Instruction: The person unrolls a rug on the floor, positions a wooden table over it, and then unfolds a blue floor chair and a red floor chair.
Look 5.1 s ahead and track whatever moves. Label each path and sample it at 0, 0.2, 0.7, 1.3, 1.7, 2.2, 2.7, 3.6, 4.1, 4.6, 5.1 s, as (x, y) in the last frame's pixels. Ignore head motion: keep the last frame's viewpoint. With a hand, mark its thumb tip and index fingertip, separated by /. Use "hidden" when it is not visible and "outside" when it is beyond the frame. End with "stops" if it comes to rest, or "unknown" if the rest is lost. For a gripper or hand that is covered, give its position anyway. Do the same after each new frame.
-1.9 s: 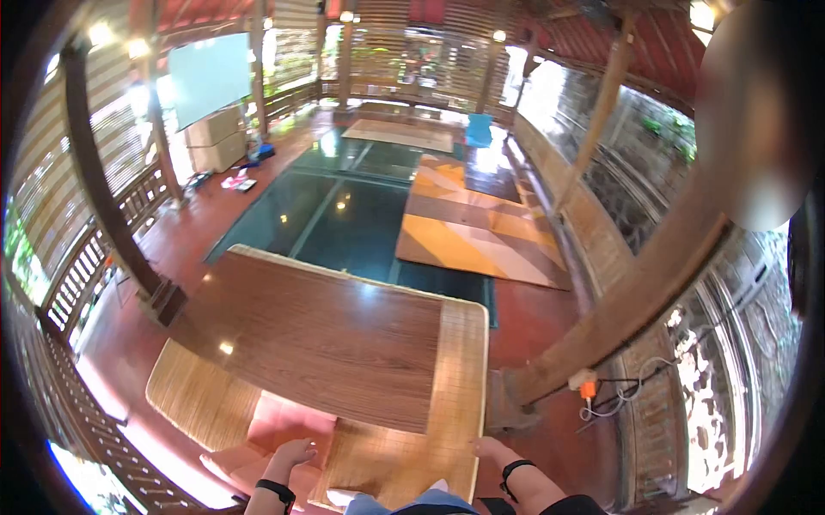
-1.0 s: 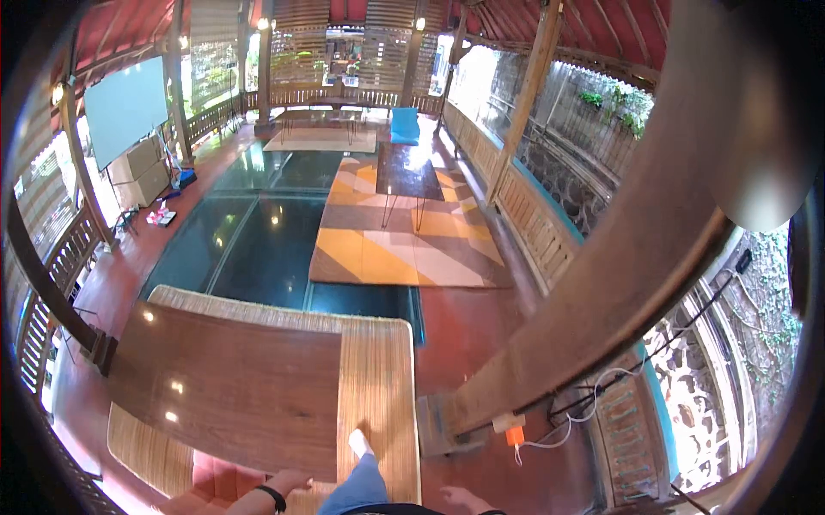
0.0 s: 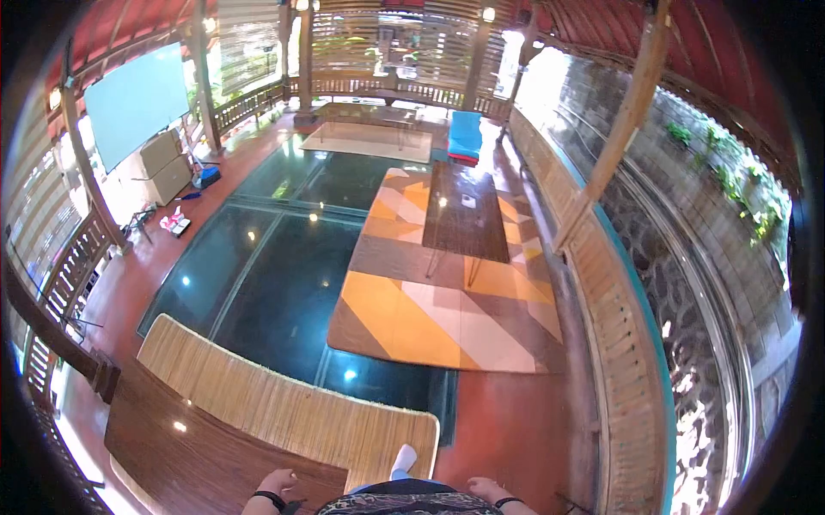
left hand: (298, 481)/(293, 476) (302, 449)/(298, 445) (301, 349)/(299, 351) (315, 242)/(313, 246) (334, 187)/(334, 193) (363, 143)/(361, 146) (379, 134)/(377, 137) (424, 112)/(423, 114) (428, 114)/(427, 116) (437, 110)/(437, 111) (456, 110)/(457, 107)
right hand: (468, 488)/(466, 483) (482, 418)/(478, 414) (427, 316)/(423, 315) (429, 234)/(428, 238) (410, 163)/(409, 164) (425, 187)/(425, 192) (450, 136)/(451, 137) (463, 138)/(465, 142) (479, 118)/(478, 120) (474, 116)/(474, 119) (475, 114)/(475, 110)

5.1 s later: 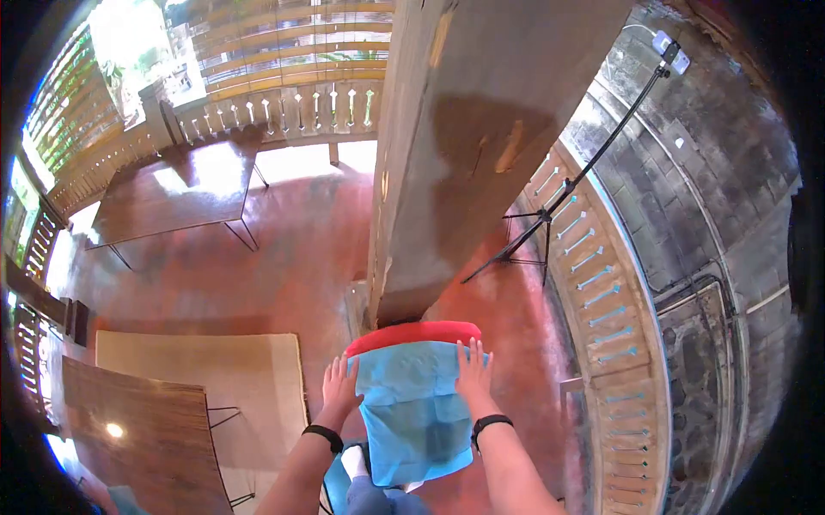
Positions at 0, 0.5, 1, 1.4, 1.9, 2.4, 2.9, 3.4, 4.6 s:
blue floor chair: (412, 407) (415, 426) (422, 452) (437, 474) outside outside outside outside hidden
left hand: (359, 393)/(357, 359) (369, 422)/(365, 405) (369, 491)/(379, 472) (394, 511)/(416, 493) outside outside unknown
right hand: (463, 374)/(462, 345) (463, 415)/(468, 391) (505, 488)/(506, 469) outside outside unknown

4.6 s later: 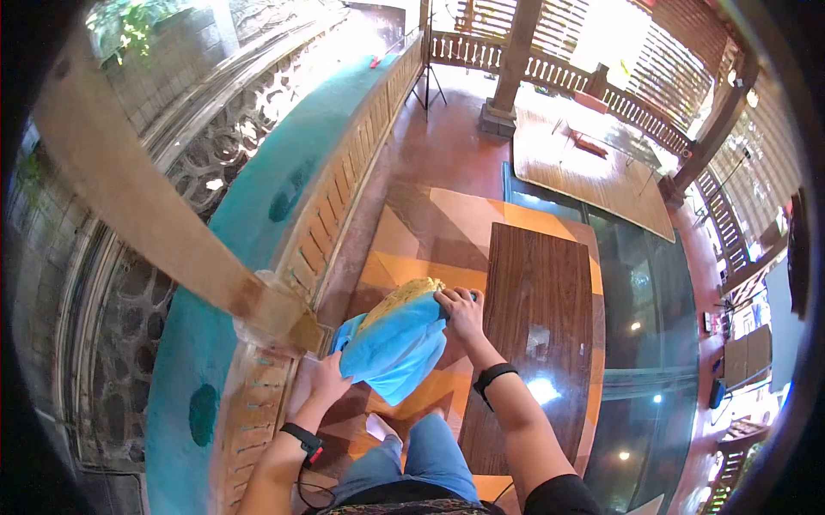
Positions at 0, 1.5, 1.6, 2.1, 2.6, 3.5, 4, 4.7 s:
blue floor chair: (394, 342) (384, 305) (384, 307) (389, 329) (381, 333) (381, 338) (387, 338) (389, 347)
left hand: (354, 376)/(342, 360) (334, 316)/(320, 307) (334, 318)/(323, 310) (344, 352)/(338, 345) (331, 355)/(320, 342) (331, 344)/(321, 332) (340, 346)/(329, 336) (330, 356)/(319, 346)
right hand: (451, 308)/(438, 295) (425, 380)/(425, 381) (422, 383)/(422, 384) (433, 403)/(434, 403) (414, 424)/(414, 423) (439, 389)/(455, 384) (437, 387)/(449, 387) (454, 392)/(465, 393)

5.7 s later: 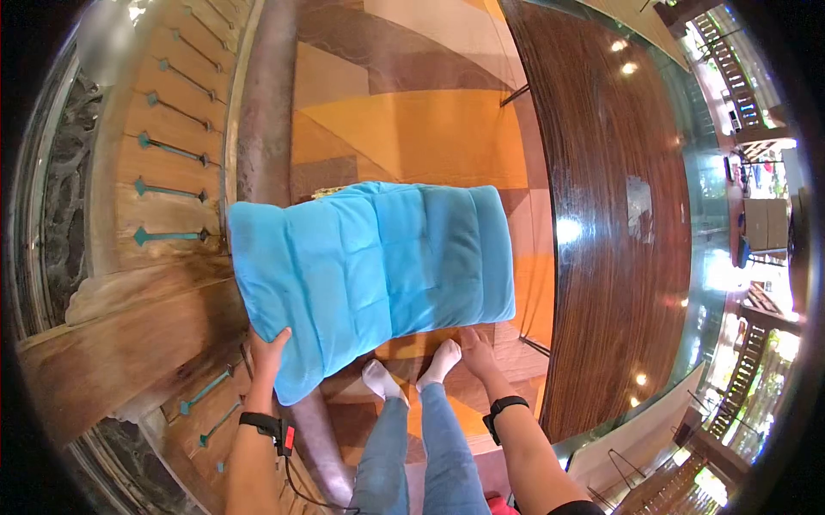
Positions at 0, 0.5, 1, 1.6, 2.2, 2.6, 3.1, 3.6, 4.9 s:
blue floor chair: (370, 270) (420, 263) (371, 271) (368, 274) (367, 269) (411, 264) (448, 262) (388, 269) (368, 266)
left hand: (288, 332)/(262, 315) (416, 333)/(378, 298) (290, 334)/(268, 316) (270, 326)/(240, 313) (261, 318)/(243, 303) (381, 341)/(355, 308) (500, 299)/(471, 271) (355, 335)/(319, 305) (268, 343)/(257, 323)
right hand: (465, 341)/(469, 328) (477, 338)/(479, 319) (483, 348)/(488, 338) (484, 349)/(490, 335) (483, 355)/(486, 341) (465, 359)/(468, 346) (493, 359)/(495, 345) (477, 366)/(480, 353) (482, 375)/(486, 360)

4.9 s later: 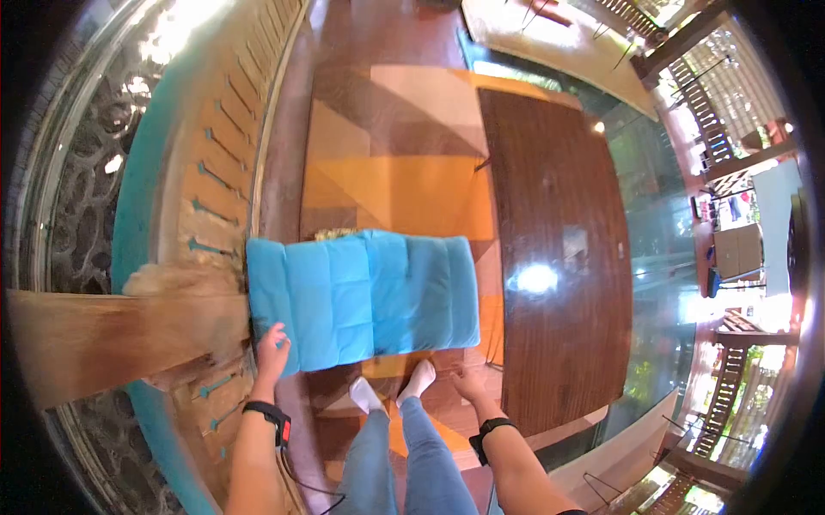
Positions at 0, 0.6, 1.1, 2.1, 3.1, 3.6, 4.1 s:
left hand: (287, 340)/(279, 324) (354, 445)/(362, 422) (364, 460)/(368, 447) (603, 466)/(598, 461) outside outside outside
right hand: (450, 374)/(453, 365) (541, 468)/(541, 448) outside outside outside outside outside

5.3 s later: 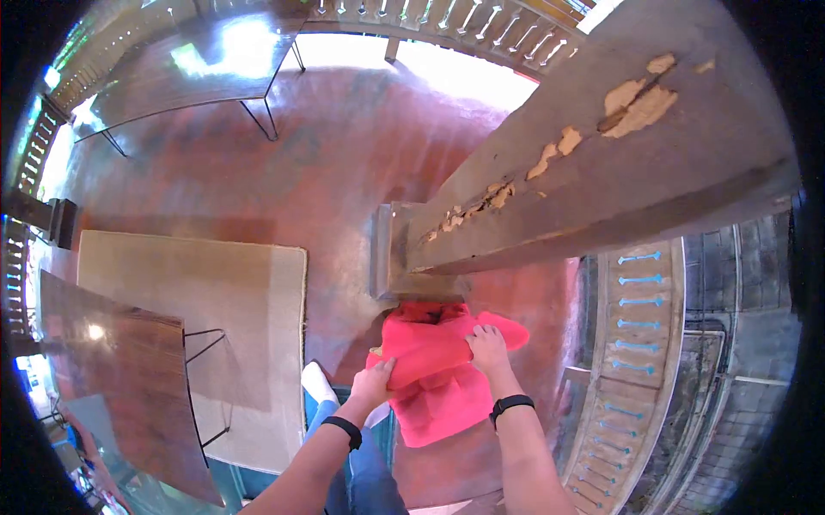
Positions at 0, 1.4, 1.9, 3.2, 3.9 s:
red floor chair: (438, 368) (366, 368) (245, 291) (99, 194) (97, 215)
left hand: (393, 389)/(393, 357) (230, 492)/(219, 447) (84, 359)/(73, 307) unknown
right hand: (473, 352)/(468, 337) (390, 467)/(379, 456) (125, 277)/(120, 267) (44, 152)/(48, 136) (53, 174)/(61, 160)

